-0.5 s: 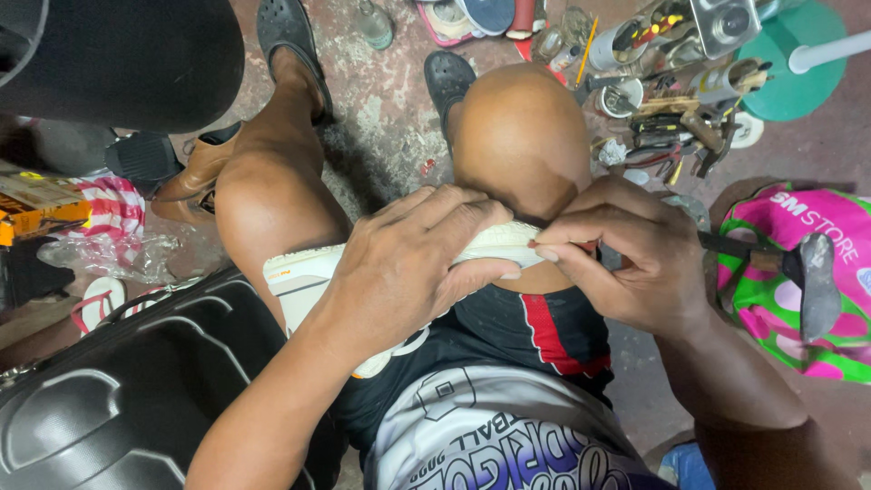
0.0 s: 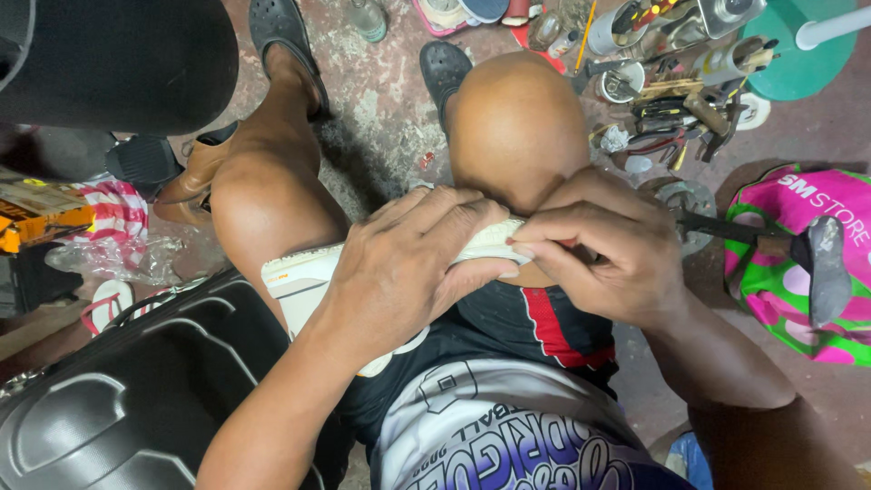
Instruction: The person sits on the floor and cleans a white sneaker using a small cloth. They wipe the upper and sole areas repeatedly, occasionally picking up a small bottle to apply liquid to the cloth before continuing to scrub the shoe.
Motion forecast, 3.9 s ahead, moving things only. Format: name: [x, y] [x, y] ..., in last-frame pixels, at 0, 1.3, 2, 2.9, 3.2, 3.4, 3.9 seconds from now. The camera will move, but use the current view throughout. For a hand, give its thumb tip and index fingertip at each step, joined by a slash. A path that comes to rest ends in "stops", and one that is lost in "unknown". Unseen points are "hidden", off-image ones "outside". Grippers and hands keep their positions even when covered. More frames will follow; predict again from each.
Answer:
small thin red tool: [558, 244] [544, 245] [560, 236] [507, 267] [494, 271] [487, 269] hidden
left hand: [509, 274]/[493, 209] [513, 276]/[494, 211] [514, 282]/[493, 217] [494, 294]/[468, 229] [492, 292]/[467, 231] stops
right hand: [525, 242]/[526, 230] [536, 248]/[541, 233] [562, 237]/[570, 221] [515, 269]/[522, 256] [513, 275]/[510, 260] [510, 278]/[504, 264] [509, 283]/[500, 265]

